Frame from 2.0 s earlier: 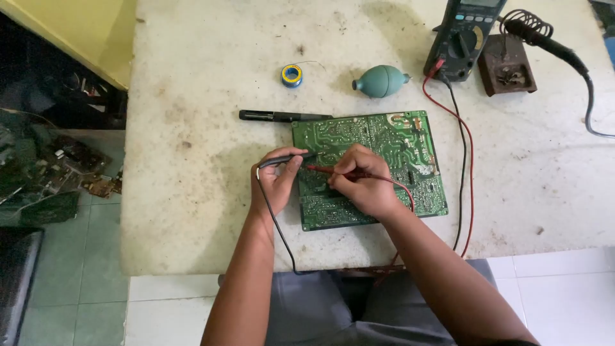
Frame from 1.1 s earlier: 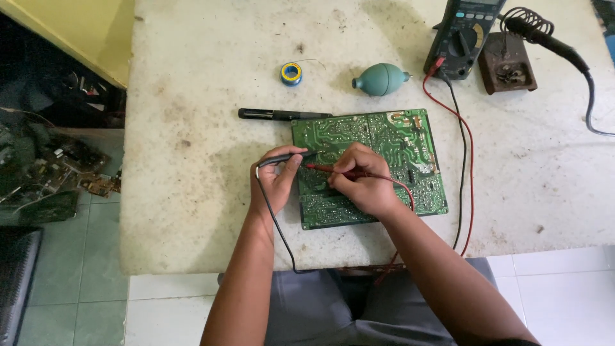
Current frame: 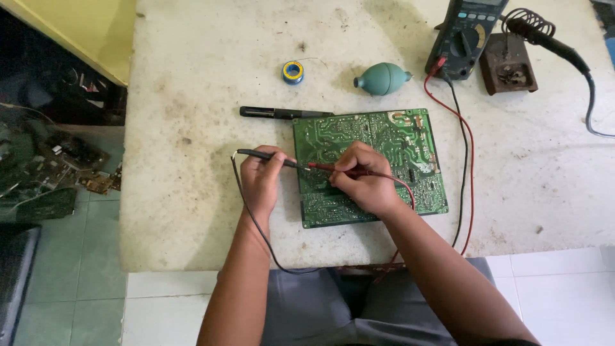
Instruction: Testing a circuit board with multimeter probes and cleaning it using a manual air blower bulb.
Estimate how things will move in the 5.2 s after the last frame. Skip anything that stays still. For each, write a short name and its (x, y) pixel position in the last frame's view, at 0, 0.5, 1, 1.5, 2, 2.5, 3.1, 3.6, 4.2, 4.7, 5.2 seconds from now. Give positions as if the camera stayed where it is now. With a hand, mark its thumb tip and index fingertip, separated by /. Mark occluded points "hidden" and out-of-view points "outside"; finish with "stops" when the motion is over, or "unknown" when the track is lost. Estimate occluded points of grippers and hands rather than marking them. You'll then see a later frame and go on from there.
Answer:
black multimeter probe: (271, 158) (282, 169) (288, 170) stops
red multimeter probe: (339, 170) (339, 169) (340, 170) (340, 169) (340, 169) (339, 170) (339, 169) (339, 169) (346, 163) (367, 220) (364, 223)
left hand: (285, 153)/(289, 156) (303, 168)/(303, 171) (308, 170)/(307, 172) stops
right hand: (331, 173)/(338, 169) (331, 173)/(339, 170) (333, 172)/(340, 169) (331, 172)/(338, 170) (332, 172)/(338, 170) (332, 173)/(338, 170) (332, 173)/(339, 169) (334, 173)/(339, 170) (341, 166)/(347, 163) (365, 227)/(372, 231) (364, 229)/(368, 236)

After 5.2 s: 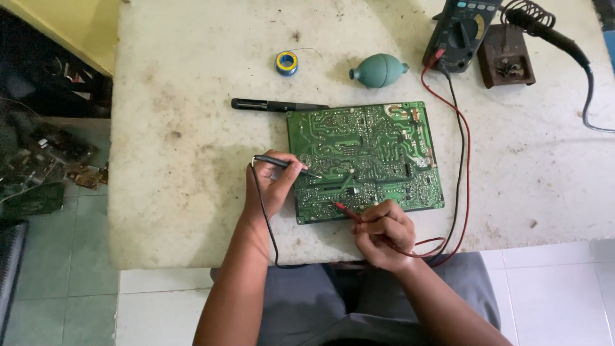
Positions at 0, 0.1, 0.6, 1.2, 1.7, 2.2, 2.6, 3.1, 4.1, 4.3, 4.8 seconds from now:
black multimeter probe: (284, 164) (285, 164) (284, 165) (283, 165) (282, 165) (277, 172) (275, 192) (281, 192) stops
left hand: (304, 164)/(302, 166) (303, 164)/(302, 166) (304, 164)/(303, 165) (304, 164)/(301, 165) (301, 163)/(300, 164) (291, 169)/(293, 173) (291, 188)/(292, 190) (298, 188)/(298, 190) stops

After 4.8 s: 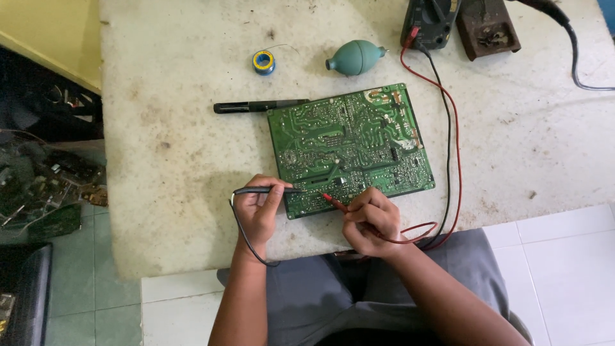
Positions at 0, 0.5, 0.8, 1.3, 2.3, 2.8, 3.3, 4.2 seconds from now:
red multimeter probe: (348, 211) (348, 211) (347, 210) (347, 210) (344, 225) (353, 224) stops
right hand: (347, 211)/(351, 223) (347, 211)/(350, 222) (347, 212)/(350, 222) (347, 211)/(350, 223) (347, 230)/(348, 235) (352, 226)/(354, 235) stops

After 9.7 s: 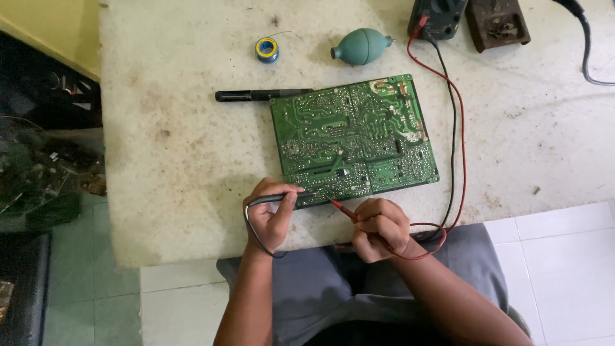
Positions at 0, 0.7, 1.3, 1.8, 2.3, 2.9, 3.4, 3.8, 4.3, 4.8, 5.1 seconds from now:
black multimeter probe: (281, 197) (271, 199) (272, 199) (272, 199) (272, 198) (272, 198) (272, 198) (272, 199) (284, 202) (291, 203) (292, 203)
left hand: (293, 191)/(295, 192) (285, 193)/(289, 196) (287, 191)/(290, 194) (286, 193)/(290, 196) (287, 192)/(289, 196) (287, 192)/(290, 195) (287, 192)/(290, 195) (287, 192)/(290, 195) (298, 198)/(301, 198) (304, 198)/(305, 198) (305, 198)/(307, 197)

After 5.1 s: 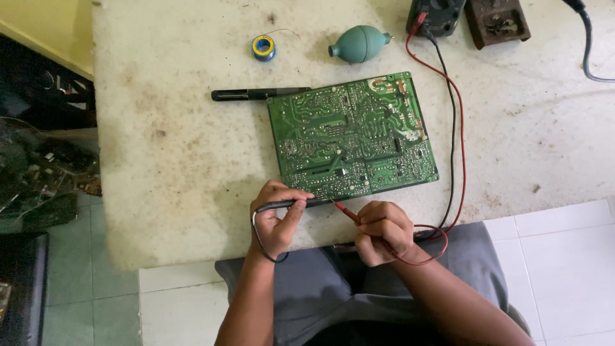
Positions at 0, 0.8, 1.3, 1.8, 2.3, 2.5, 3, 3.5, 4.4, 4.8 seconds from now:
red multimeter probe: (360, 221) (360, 221) (360, 221) (360, 221) (381, 205) (402, 180) (399, 180) stops
right hand: (362, 224)/(362, 231) (361, 223)/(361, 231) (363, 223)/(362, 231) (361, 221)/(362, 230) (383, 210)/(389, 217) (398, 185)/(408, 194) (393, 180)/(403, 188) (391, 181)/(399, 190) stops

